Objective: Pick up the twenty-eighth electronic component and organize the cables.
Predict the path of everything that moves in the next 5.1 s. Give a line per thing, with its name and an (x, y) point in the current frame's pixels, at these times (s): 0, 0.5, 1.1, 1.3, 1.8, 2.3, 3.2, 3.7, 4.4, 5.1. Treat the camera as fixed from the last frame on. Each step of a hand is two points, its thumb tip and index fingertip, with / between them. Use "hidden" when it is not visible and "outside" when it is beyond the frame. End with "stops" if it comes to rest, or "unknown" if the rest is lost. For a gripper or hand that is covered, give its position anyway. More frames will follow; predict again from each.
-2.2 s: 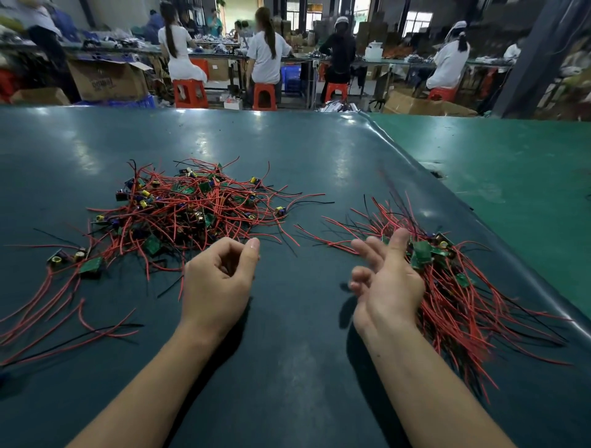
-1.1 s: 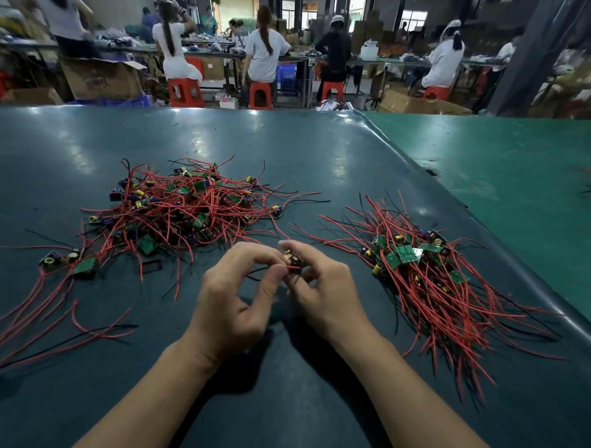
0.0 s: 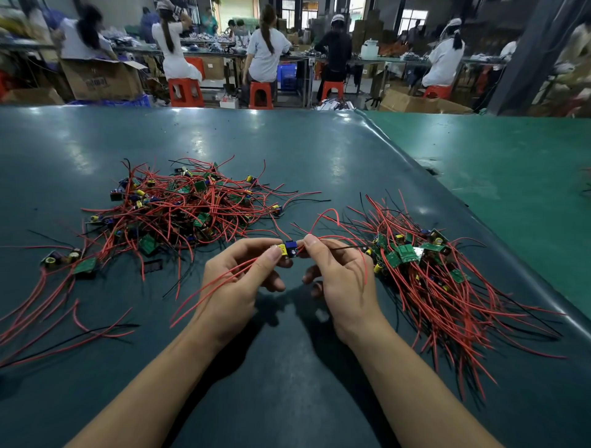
green circuit board with red and black wires: (289, 248) (287, 258) (275, 267) (270, 266) (280, 259) (279, 261) (282, 264) (282, 261) (279, 267) (288, 249)
left hand: (279, 253)/(284, 245) (279, 254)/(284, 253) (302, 274)/(295, 264) (296, 266)/(292, 262) (277, 251)/(275, 250) (278, 253)/(275, 256) (282, 254)/(278, 257) (278, 252)/(275, 252) (282, 256)/(288, 259) (299, 274)/(288, 259)
right hand: (308, 237)/(297, 248) (292, 246)/(285, 250) (289, 248)/(286, 257) (289, 247)/(282, 256) (287, 253)/(289, 257) (307, 240)/(310, 249) (304, 244)/(301, 258) (289, 251)/(289, 257) (291, 252)/(288, 255) (305, 241)/(302, 248)

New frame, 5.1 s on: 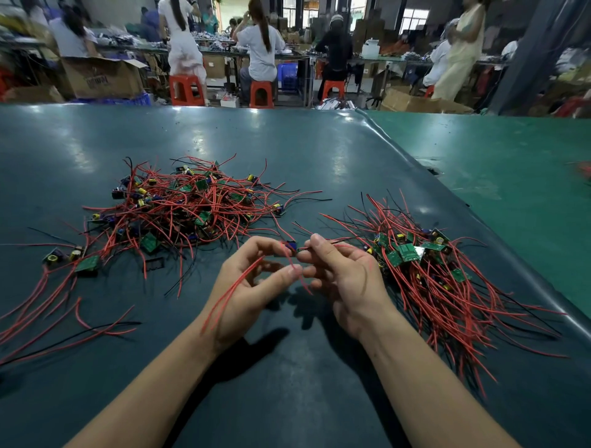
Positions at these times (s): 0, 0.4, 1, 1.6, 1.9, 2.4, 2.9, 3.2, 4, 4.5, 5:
green circuit board with red and black wires: (289, 248) (281, 250) (272, 258) (280, 245) (271, 246) (282, 246) (253, 237) (241, 233) (271, 276) (279, 287) (275, 298)
left hand: (301, 273)/(289, 258) (277, 245)/(274, 253) (266, 243)/(265, 258) (272, 248)/(282, 257) (258, 241)/(264, 237) (271, 248)/(275, 235) (249, 233)/(250, 229) (237, 226)/(232, 220) (279, 250)/(284, 258) (297, 273)/(286, 281) (305, 281)/(290, 290)
right hand: (306, 240)/(303, 247) (286, 256)/(290, 252) (284, 256)/(287, 256) (301, 242)/(306, 245) (292, 247)/(292, 247) (302, 240)/(295, 249) (325, 226)/(317, 235) (333, 226)/(327, 234) (287, 246)/(279, 264) (311, 232)/(308, 242) (353, 221)/(343, 229)

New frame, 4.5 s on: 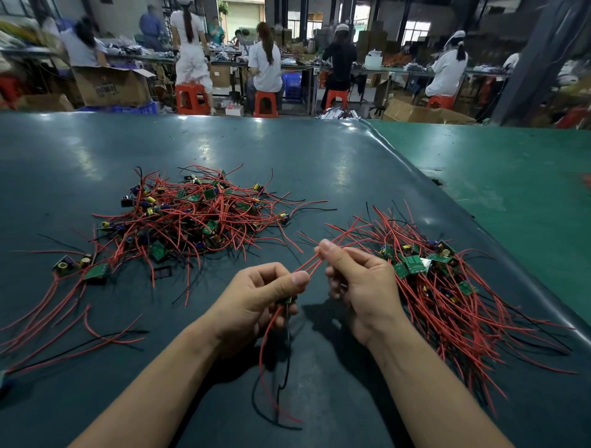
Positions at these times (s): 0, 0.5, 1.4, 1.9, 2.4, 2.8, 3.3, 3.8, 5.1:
green circuit board with red and black wires: (287, 298) (283, 310) (279, 293) (276, 292) (277, 271) (274, 270) (272, 265) (287, 263) (284, 276)
left hand: (306, 284)/(293, 292) (314, 293)/(299, 301) (291, 268)/(294, 279) (296, 270)/(300, 270) (280, 255)/(285, 259) (273, 251)/(275, 258) (263, 249)/(262, 246) (275, 261)/(267, 244) (275, 252)/(262, 264)
right hand: (319, 243)/(316, 253) (359, 232)/(350, 240) (297, 264)/(296, 266) (318, 244)/(314, 254) (271, 294)/(269, 295) (284, 287)/(287, 291) (304, 270)/(308, 285) (324, 251)/(331, 274) (279, 302)/(290, 296)

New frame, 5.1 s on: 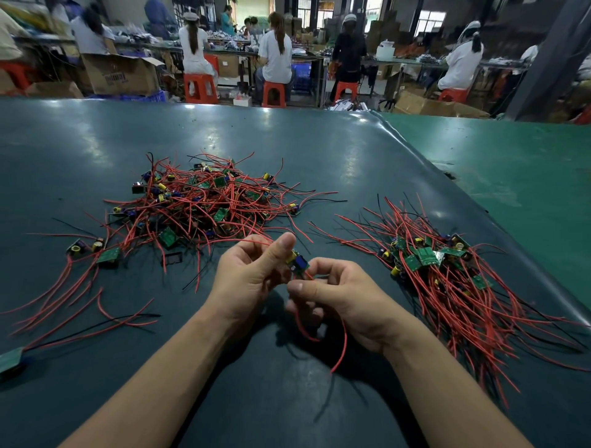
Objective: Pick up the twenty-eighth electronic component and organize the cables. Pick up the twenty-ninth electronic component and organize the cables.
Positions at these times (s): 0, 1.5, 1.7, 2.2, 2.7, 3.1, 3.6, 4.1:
green circuit board with red and black wires: (297, 263) (354, 237) (358, 261) (371, 263) (386, 266) stops
green circuit board with red and black wires: hidden hidden hidden hidden hidden hidden (245, 256) (271, 261)
left hand: (289, 240)/(274, 251) (257, 221)/(278, 247) (259, 221)/(279, 247) (259, 223)/(279, 247) (241, 249)/(220, 214) (234, 225)/(230, 230) (316, 267)/(283, 310) (325, 284)/(296, 312)
right hand: (291, 289)/(302, 284) (347, 249)/(343, 260) (353, 268)/(367, 280) (313, 253)/(330, 243) (284, 275)/(293, 292) (292, 270)/(300, 289) (292, 279)/(303, 224) (298, 255)/(294, 248)

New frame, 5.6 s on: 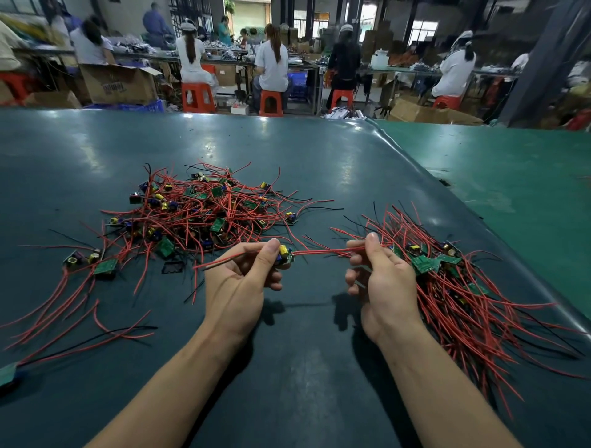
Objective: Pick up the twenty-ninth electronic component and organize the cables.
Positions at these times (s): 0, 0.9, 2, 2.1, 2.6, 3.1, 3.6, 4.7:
green circuit board with red and black wires: (284, 256) (281, 261) (296, 304) (296, 305) (294, 311) (293, 303) (293, 299) (446, 264)
left hand: (274, 243)/(278, 251) (272, 242)/(278, 254) (312, 278)/(324, 305) (314, 277)/(324, 303) (321, 284)/(323, 311) (315, 277)/(325, 301) (314, 271)/(327, 287) (242, 243)/(241, 247)
right hand: (368, 233)/(349, 246) (371, 230)/(351, 236) (309, 268)/(295, 268) (314, 262)/(300, 266) (346, 234)/(341, 248) (340, 236)/(322, 247) (379, 233)/(369, 235) (386, 241)/(371, 248)

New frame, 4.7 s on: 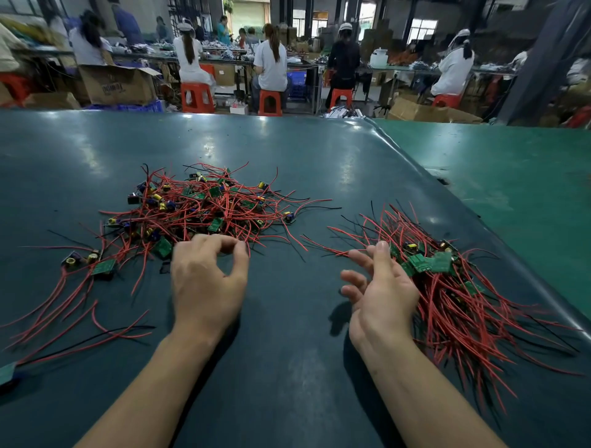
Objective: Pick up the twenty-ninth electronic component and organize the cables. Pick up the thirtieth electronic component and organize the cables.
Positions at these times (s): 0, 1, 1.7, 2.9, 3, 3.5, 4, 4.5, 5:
green circuit board with red and black wires: (441, 262) (462, 275) stops
green circuit board with red and black wires: hidden hidden (283, 251) (293, 260) (290, 258) (289, 259) (288, 257) (285, 256) (275, 249)
left hand: (239, 243)/(238, 246) (309, 285)/(319, 268) (274, 246)/(281, 246) (304, 272)/(297, 252) (300, 269)/(296, 252) (300, 269)/(293, 250) (298, 268)/(293, 249) (294, 267)/(289, 251) (287, 256)/(277, 242)
right hand: (382, 240)/(367, 246) (302, 269)/(295, 250) (319, 245)/(333, 249) (353, 231)/(344, 248) (363, 229)/(351, 237) (378, 233)/(369, 229) (372, 237)/(368, 231) (296, 256)/(290, 260) (375, 230)/(365, 235)

